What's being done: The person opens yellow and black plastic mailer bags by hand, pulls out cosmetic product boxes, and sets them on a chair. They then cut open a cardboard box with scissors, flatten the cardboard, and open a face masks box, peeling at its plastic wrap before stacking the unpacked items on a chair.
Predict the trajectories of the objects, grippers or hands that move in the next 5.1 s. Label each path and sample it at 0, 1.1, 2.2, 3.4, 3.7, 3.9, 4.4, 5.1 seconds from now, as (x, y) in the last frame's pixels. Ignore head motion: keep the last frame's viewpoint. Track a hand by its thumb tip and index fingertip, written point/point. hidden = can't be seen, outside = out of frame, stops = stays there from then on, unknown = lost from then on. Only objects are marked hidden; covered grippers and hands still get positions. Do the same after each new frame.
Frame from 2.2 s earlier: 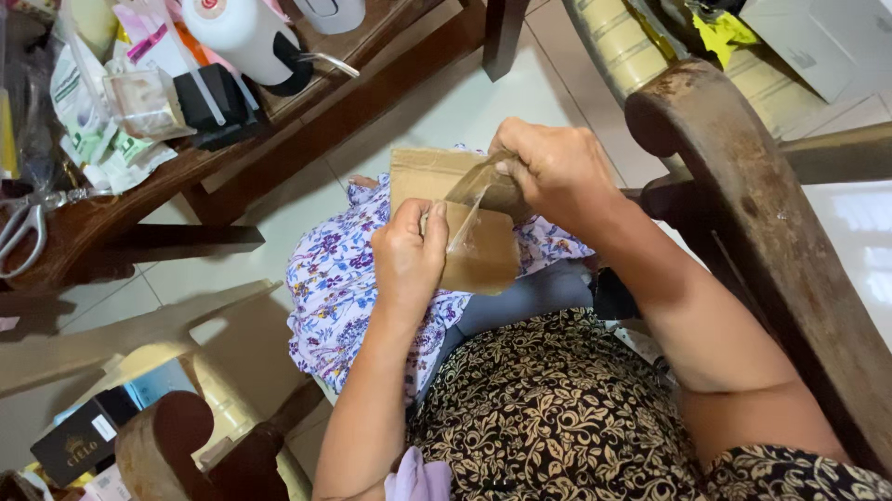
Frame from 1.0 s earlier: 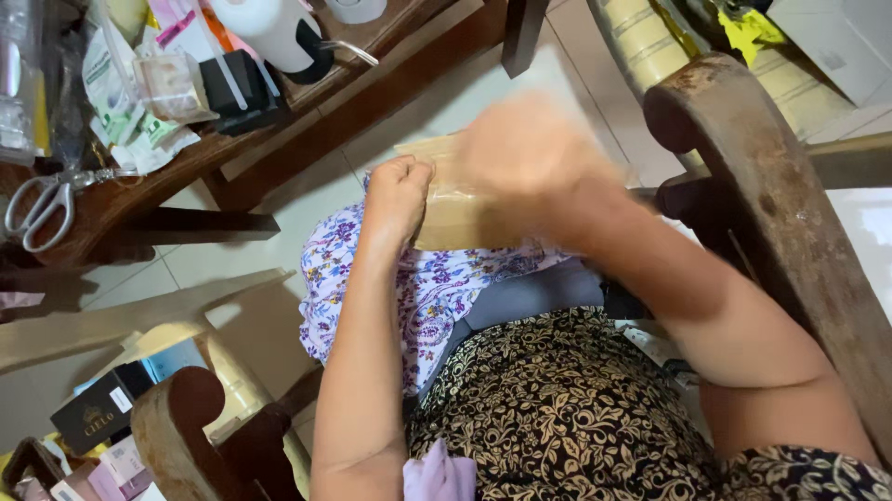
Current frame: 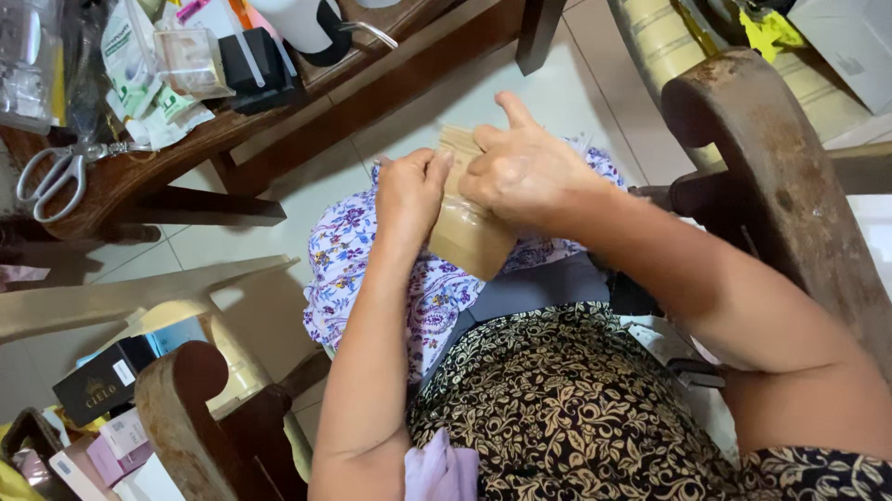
brown cardboard piece with taped flap: (471, 234) (458, 242) (418, 281) (384, 284) (396, 259) (400, 244) (415, 248) (417, 244)
square brown cardboard piece: (474, 160) (502, 165) (433, 188) (387, 185) (334, 208) (376, 209) (407, 137) (419, 146)
white-handled scissors: (67, 170) (67, 170) (67, 170) (88, 202) outside (74, 191) (379, 219) (454, 202)
left hand: (447, 155)/(438, 171) (422, 184)/(420, 202) (376, 232)/(391, 228) (377, 255)/(364, 234) (353, 244)/(372, 237) (342, 233)/(364, 228) (362, 211)/(375, 208) (353, 221)/(377, 215)
right hand: (491, 193)/(491, 193) (474, 117)/(524, 107) (260, 196)/(247, 193) (105, 227)/(75, 222) (25, 200)/outside (182, 204)/(169, 181) (464, 204)/(447, 186) (497, 234)/(490, 199)

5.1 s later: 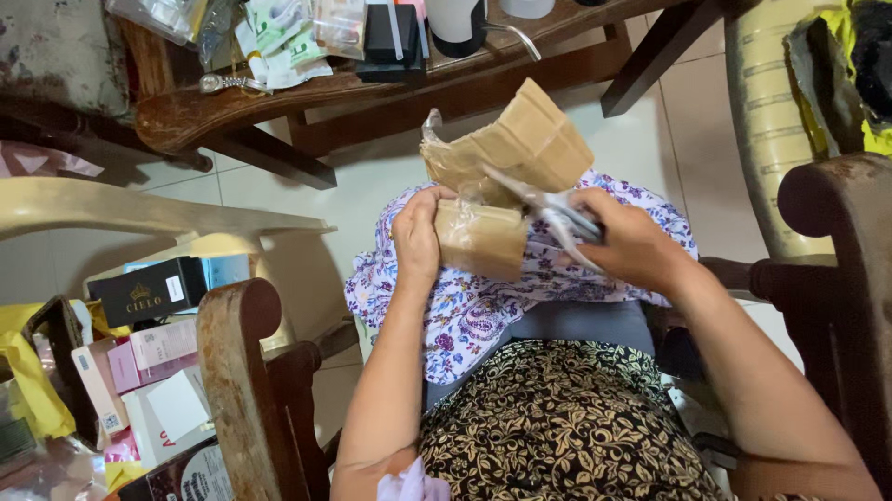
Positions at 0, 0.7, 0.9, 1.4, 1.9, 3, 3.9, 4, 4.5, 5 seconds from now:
brown cardboard piece with taped flap: (481, 239) (476, 287) (476, 273) (485, 259) (491, 270) (489, 286) (429, 281) (434, 282) (422, 243) (435, 232)
square brown cardboard piece: (513, 146) (525, 198) (506, 172) (477, 153) (524, 171) (534, 204) (486, 214) (483, 210) (536, 208) (520, 297)
white-handled scissors: (546, 212) (533, 230) (549, 253) (609, 307) (587, 288) (546, 282) (568, 331) stops
left hand: (427, 200)/(449, 201) (469, 239)/(467, 227) (452, 227)/(456, 217) (425, 220)/(429, 202) (437, 218)/(452, 212) (428, 222)/(434, 174) (346, 244)/(393, 230) (353, 247)/(397, 236) (312, 245)/(354, 243) (366, 250)/(384, 251)
right hand: (567, 253)/(566, 217) (541, 266)/(530, 245) (565, 301)/(541, 261) (612, 348)/(583, 289) (605, 322)/(583, 299) (557, 307)/(560, 305) (518, 198)/(526, 168) (491, 166)/(507, 126) (577, 198)/(573, 177) (596, 254)/(589, 233)

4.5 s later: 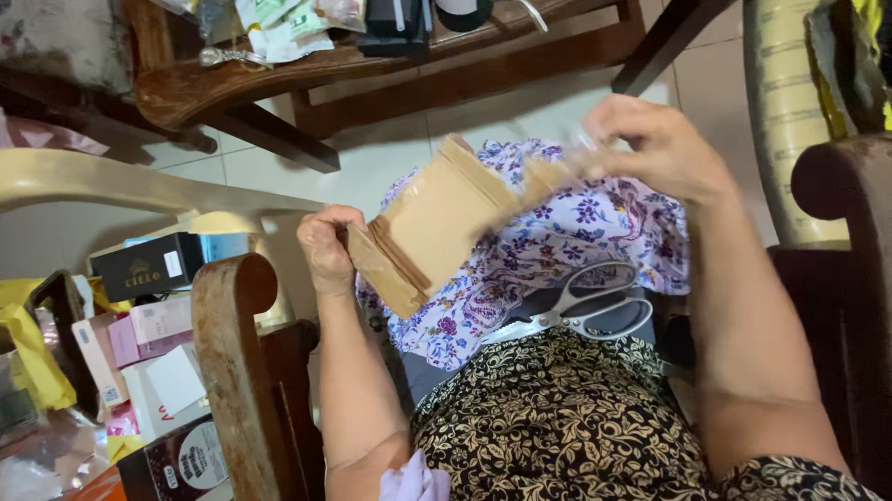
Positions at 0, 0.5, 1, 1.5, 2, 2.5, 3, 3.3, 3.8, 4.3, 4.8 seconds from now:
brown cardboard piece with taped flap: (429, 227) (443, 215) (465, 260) (485, 253) (490, 260) (462, 260) (463, 268) (437, 267) (433, 268) (429, 300) (417, 302)
square brown cardboard piece: (555, 174) (535, 268) (611, 258) (628, 228) stops
white-handled scissors: (574, 310) (574, 310) (574, 310) (574, 310) (579, 314) (616, 346) (620, 285) (606, 311) (574, 325) (526, 324) (506, 328)
left hand: (318, 225)/(361, 226) (372, 232)/(390, 235) (466, 260)/(469, 226) (529, 249)/(526, 209) (490, 217)/(468, 171) (458, 252)/(373, 196) (419, 234)/(409, 214) (387, 227)/(388, 211) (386, 236)/(391, 214) (377, 265)/(381, 240) (370, 274)/(370, 252)
right hand: (591, 182)/(588, 160) (610, 240)/(603, 218) (639, 199)/(631, 184) (684, 184)/(662, 165) (624, 347)/(610, 310) (652, 366)/(640, 335) (621, 334)/(612, 291) (625, 352)/(579, 323) (590, 339)/(551, 347) (552, 338)/(513, 349) (526, 326)/(512, 349)

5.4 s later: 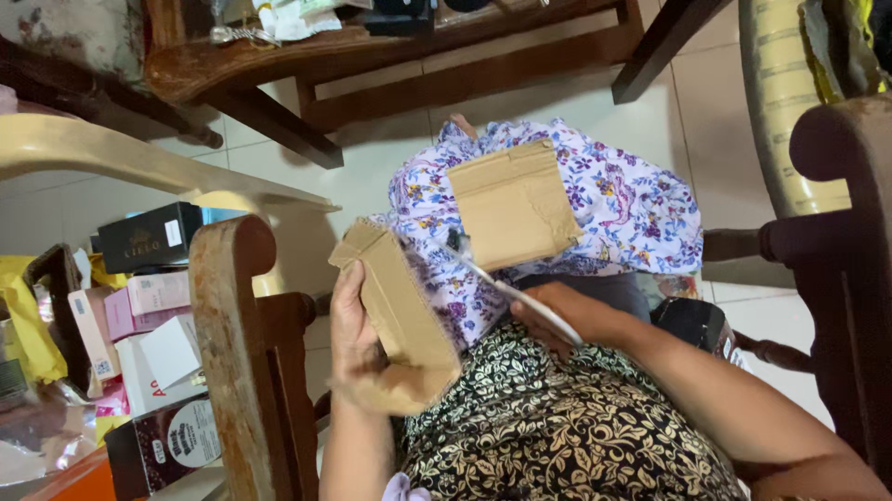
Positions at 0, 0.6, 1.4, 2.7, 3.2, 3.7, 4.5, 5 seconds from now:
brown cardboard piece with taped flap: (397, 317) (406, 250) (410, 225) (445, 250) (472, 202) (472, 180) outside outside
square brown cardboard piece: (513, 205) (513, 205) (516, 204) (465, 236) (477, 135) (478, 123) outside outside
white-handled scissors: (516, 295) (536, 294) stops
left hand: (361, 265)/(370, 241) (340, 226)/(335, 211) (333, 195)/(329, 179) (396, 193)/(390, 174) (474, 233)/(451, 210) (465, 165)/(438, 135) outside outside
right hand: (513, 315)/(526, 333) (525, 320)/(527, 276) (527, 207)/(521, 143) (446, 163)/(455, 139) (520, 78)/(518, 75) (525, 48)/(559, 7) outside outside

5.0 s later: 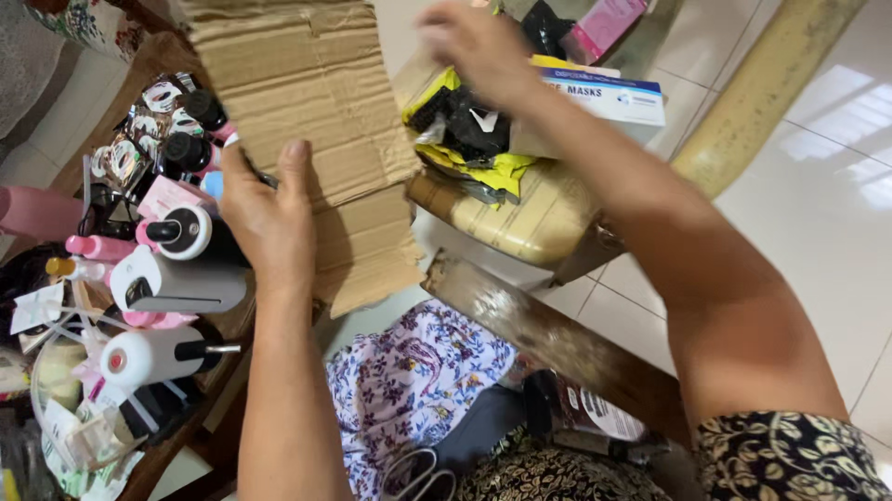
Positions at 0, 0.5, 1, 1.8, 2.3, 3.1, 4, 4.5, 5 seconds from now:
brown cardboard piece with taped flap: (348, 223) (418, 208) (448, 214) (501, 142) (504, 142) (502, 101) stops
square brown cardboard piece: (307, 97) (414, 116) (466, 141) (517, 120) (521, 123) (513, 69) stops
blue and white face masks box: (599, 109) (599, 109) (599, 109) (599, 109) (599, 109) (634, 104) (394, 278) (321, 411) outside
left hand: (300, 148)/(272, 140) (396, 157)/(375, 152) (443, 165)/(417, 143) (507, 198)/(499, 168) (507, 202)/(495, 173) (438, 192)/(428, 163) (349, 282)/(356, 266) (245, 451)/(279, 360) outside/(261, 467)
right hand: (440, 43)/(432, 29) (433, 281)/(409, 193) (492, 125)/(542, 87) (546, 124)/(578, 75) (510, 128)/(521, 102) (650, 159)/(642, 85) (503, 255)/(482, 164) (306, 272)/(275, 254) (350, 329)/(329, 323)

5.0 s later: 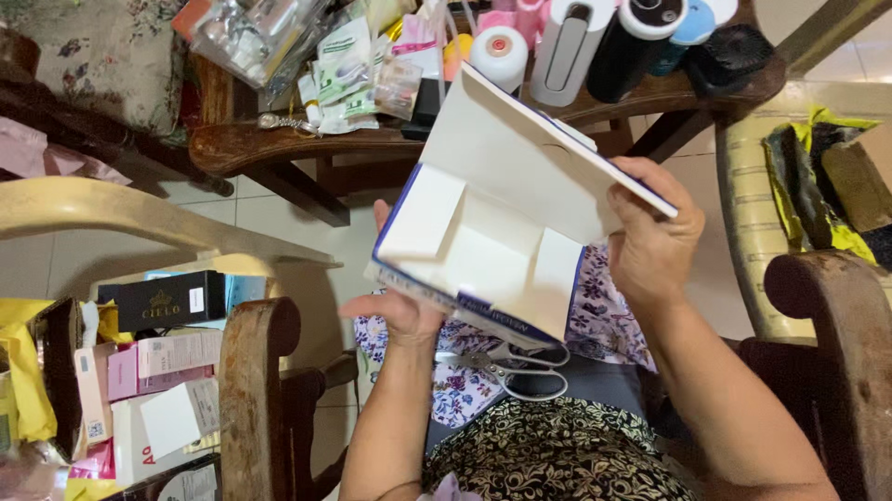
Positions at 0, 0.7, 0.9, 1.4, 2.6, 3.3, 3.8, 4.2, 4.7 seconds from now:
blue and white face masks box: (495, 237) (439, 256) (432, 255) (424, 254) (437, 249) (433, 246) stops
left hand: (354, 307)/(387, 203) (365, 278)/(362, 212) (360, 284)/(351, 214) (377, 311)/(341, 236) (423, 303)/(422, 290) (412, 309)/(418, 282) (401, 316)/(404, 281) (395, 307)/(399, 276) (395, 302)/(399, 272)
right hand: (606, 196)/(610, 173) (498, 306)/(492, 283) (489, 297)/(475, 282) (461, 309)/(473, 279) (462, 292)/(469, 286) (455, 296)/(462, 288) (449, 285)/(440, 271) (463, 287)/(455, 270) (462, 288)/(448, 269)

